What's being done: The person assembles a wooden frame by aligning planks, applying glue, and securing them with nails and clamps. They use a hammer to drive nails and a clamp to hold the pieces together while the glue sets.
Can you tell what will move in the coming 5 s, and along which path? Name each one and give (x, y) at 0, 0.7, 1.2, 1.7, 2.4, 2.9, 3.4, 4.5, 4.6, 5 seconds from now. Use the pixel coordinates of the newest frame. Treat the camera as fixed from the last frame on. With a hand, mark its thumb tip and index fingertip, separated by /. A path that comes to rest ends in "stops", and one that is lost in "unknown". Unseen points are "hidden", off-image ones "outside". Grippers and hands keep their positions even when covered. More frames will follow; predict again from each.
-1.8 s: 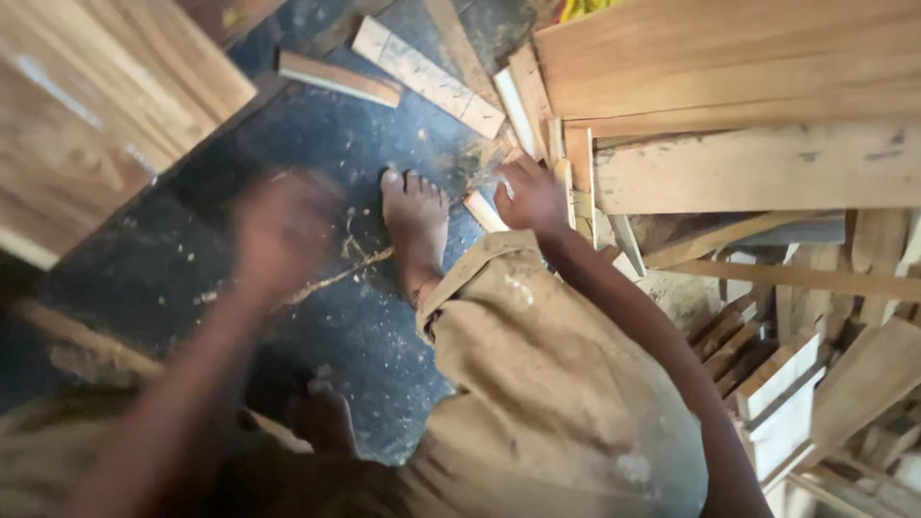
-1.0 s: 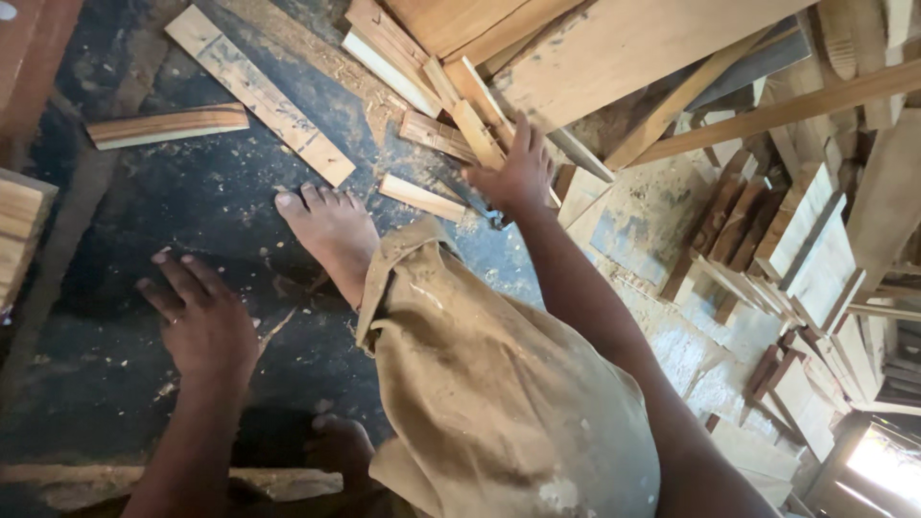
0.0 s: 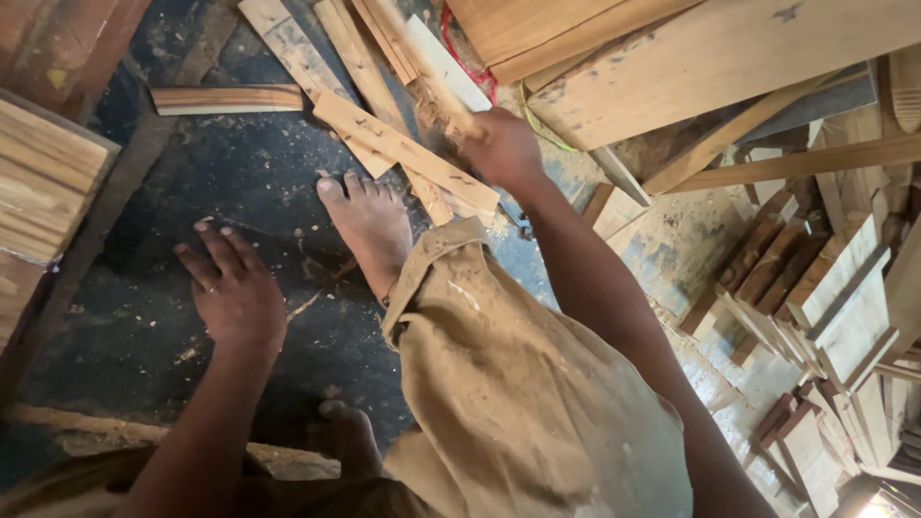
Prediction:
pale wooden batten with 'Gold' lettering: (404, 150) (404, 150) (404, 150) (389, 146) (369, 120) (248, 217) (25, 232) outside outside outside
reddish-grained wooden batten with nails: (410, 58) (371, 9) outside (295, 197) (227, 167) (223, 217) stops
left hand: (250, 264)/(223, 230) (250, 269)/(222, 233) (259, 274)/(230, 237) (252, 274)/(229, 250) (281, 248)/(204, 200) (215, 314)/(183, 253) outside outside outside outside
right hand: (467, 138)/(478, 124) (382, 75)/(398, 20) (403, 48)/(402, 41) (371, 152)/(373, 113) (331, 139)/(349, 105) (312, 230)/(271, 186) (42, 216)/outside outside outside outside

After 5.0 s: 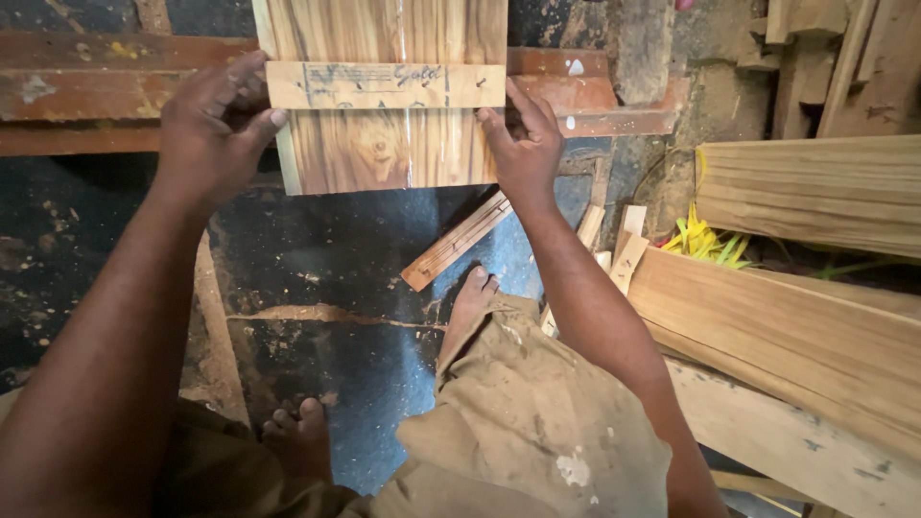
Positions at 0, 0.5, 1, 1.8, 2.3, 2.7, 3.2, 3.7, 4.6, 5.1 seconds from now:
pale wooden batten with 'Gold' lettering: (386, 85) (389, 86) (389, 84) (388, 83) (387, 84) (385, 84) (386, 82) (389, 83) (387, 82) (410, 85)
left hand: (280, 115)/(265, 58) (280, 117)/(261, 55) (283, 116)/(266, 57) (282, 112)/(265, 55) (280, 113)/(267, 56) (280, 112)/(269, 56) (281, 111)/(270, 53) (286, 112)/(268, 54) (288, 116)/(256, 46) (381, 93)/(382, 69)
right hand: (484, 113)/(503, 77) (486, 113)/(503, 79) (484, 113)/(504, 79) (483, 114)/(503, 79) (484, 114)/(505, 79) (483, 114)/(504, 78) (483, 114)/(502, 79) (486, 111)/(505, 80) (496, 113)/(514, 78) (673, 133)/(675, 128)

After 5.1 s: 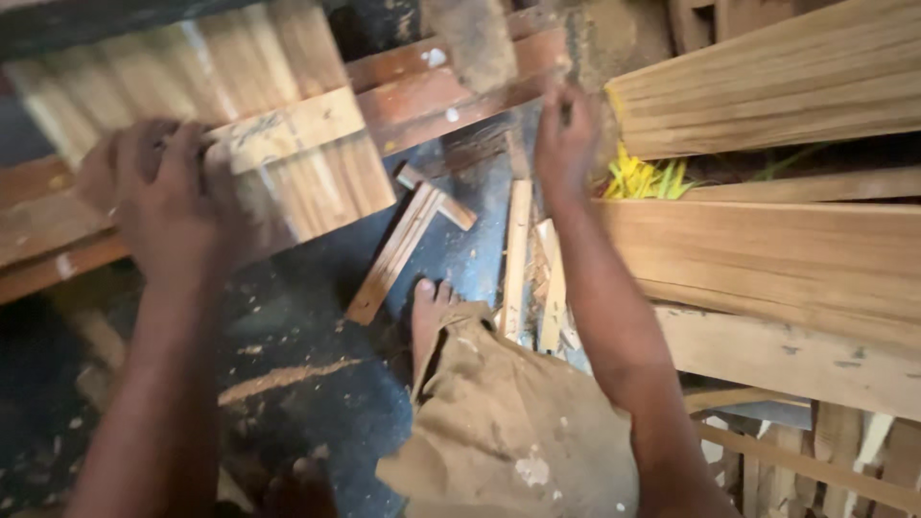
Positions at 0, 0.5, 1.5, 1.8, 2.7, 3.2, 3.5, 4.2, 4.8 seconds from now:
pale wooden batten with 'Gold' lettering: (247, 145) (240, 144) (237, 148) (236, 150) (221, 156) stops
wooden-handled hammer: hidden hidden (678, 138) (603, 202) (461, 104) (392, 125) (601, 93) (428, 118) (381, 143)
left hand: (213, 169)/(201, 145) (212, 167)/(200, 146) (207, 168)/(200, 150) (240, 178)/(204, 142) stops
right hand: (554, 94)/(556, 87) outside (665, 110)/(683, 123) (570, 217)/(587, 204) (430, 151)/(458, 104) (428, 171)/(457, 122) (507, 145)/(550, 102) (442, 182)/(466, 151) (412, 192)/(439, 137)

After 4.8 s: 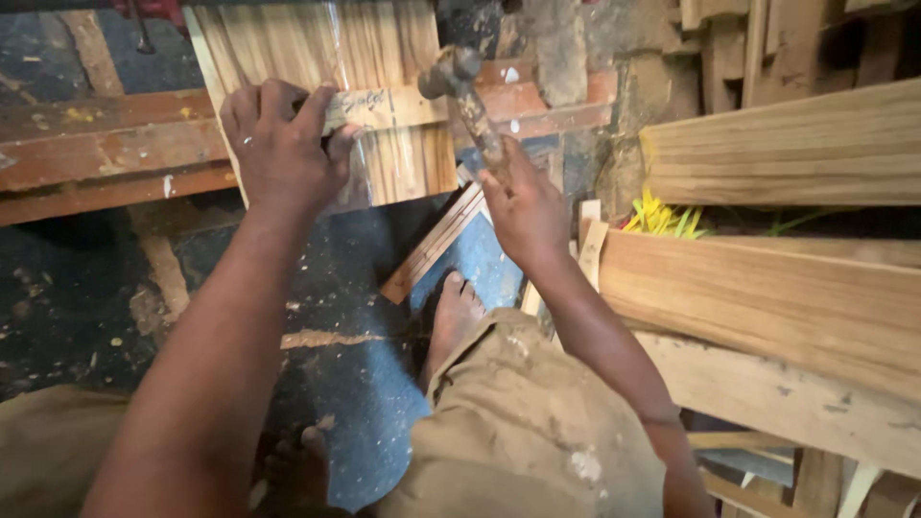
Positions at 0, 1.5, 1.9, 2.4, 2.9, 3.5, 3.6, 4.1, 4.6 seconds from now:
pale wooden batten with 'Gold' lettering: (340, 109) (333, 110) (332, 108) (331, 109) (325, 114) (315, 120) (313, 115) (315, 111) (307, 116)
wooden-handled hammer: (476, 122) (603, 128) (452, 95) (494, 81) (422, 139) (348, 112) (343, 128) (350, 124) (446, 93)
left hand: (351, 131)/(328, 94) (350, 126)/(322, 86) (356, 125)/(323, 84) (353, 125)/(321, 86) (326, 129)/(278, 74) (214, 118)/(218, 105) (215, 117)/(219, 104) (216, 112)/(216, 96) (209, 119)/(212, 102)
right hand: (493, 168)/(525, 126) (520, 177)/(529, 169) (461, 177)/(485, 141) (486, 161)/(512, 124) (440, 191)/(463, 155) (383, 183)/(395, 121) (382, 181)/(390, 121) (386, 176)/(398, 122) (418, 153)/(421, 115)

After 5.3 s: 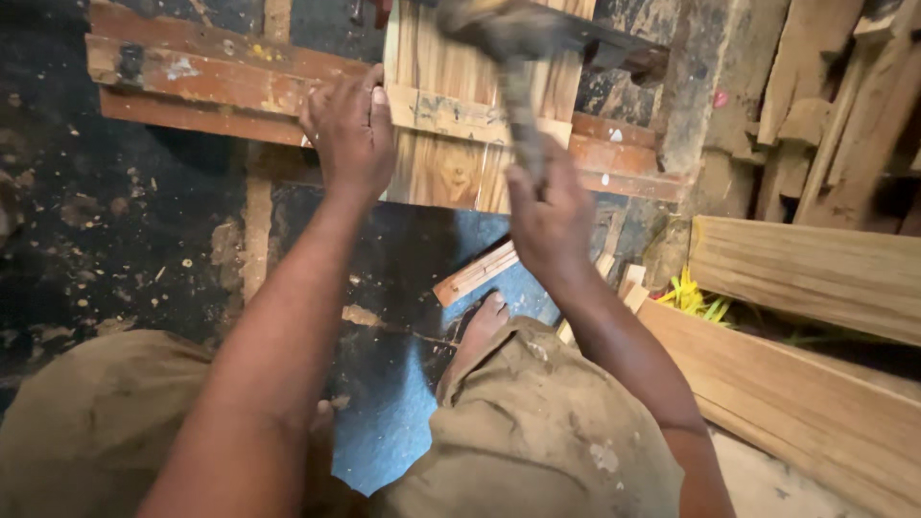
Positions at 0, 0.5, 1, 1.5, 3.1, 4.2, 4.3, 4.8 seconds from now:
wooden-handled hammer: (518, 98) (555, 118) (586, 122) (629, 141) hidden hidden hidden hidden
black metal pincers: hidden hidden hidden hidden hidden (490, 71) (492, 72) (514, 84)
left hand: (381, 97)/(382, 71) (380, 96)/(379, 67) (379, 97)/(381, 72) (378, 102)/(381, 78) (398, 97)/(406, 79) (438, 113)/(450, 85) (435, 113)/(447, 85) (429, 113)/(447, 93)
right hand: (517, 182)/(538, 149) (534, 190)/(553, 168) (540, 189)/(573, 155) (564, 198)/(585, 174) (546, 420)/(561, 407) (489, 69)/(488, 72) (493, 84)/(477, 82) (520, 103)/(491, 101)

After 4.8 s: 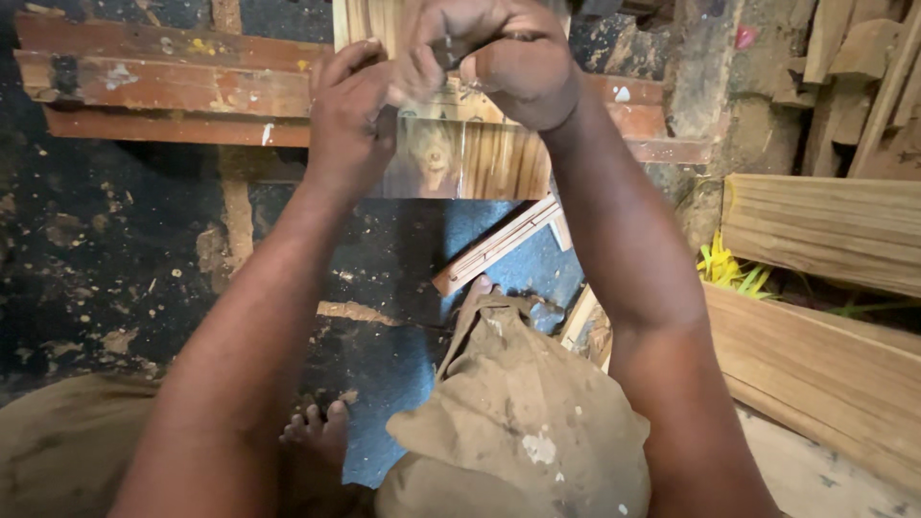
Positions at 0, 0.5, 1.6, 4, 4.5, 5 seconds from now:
wooden-handled hammer: hidden hidden hidden hidden (547, 22) (551, 58)
black metal pincers: (449, 60) (436, 105) (474, 72) (559, 262) stops
left hand: (394, 95)/(408, 70) (405, 124)/(410, 57) (428, 138)/(416, 51) (378, 76)/(361, 62) stops
right hand: (466, 82)/(433, 82) (440, 106)/(437, 100) (593, 29)/outside unknown

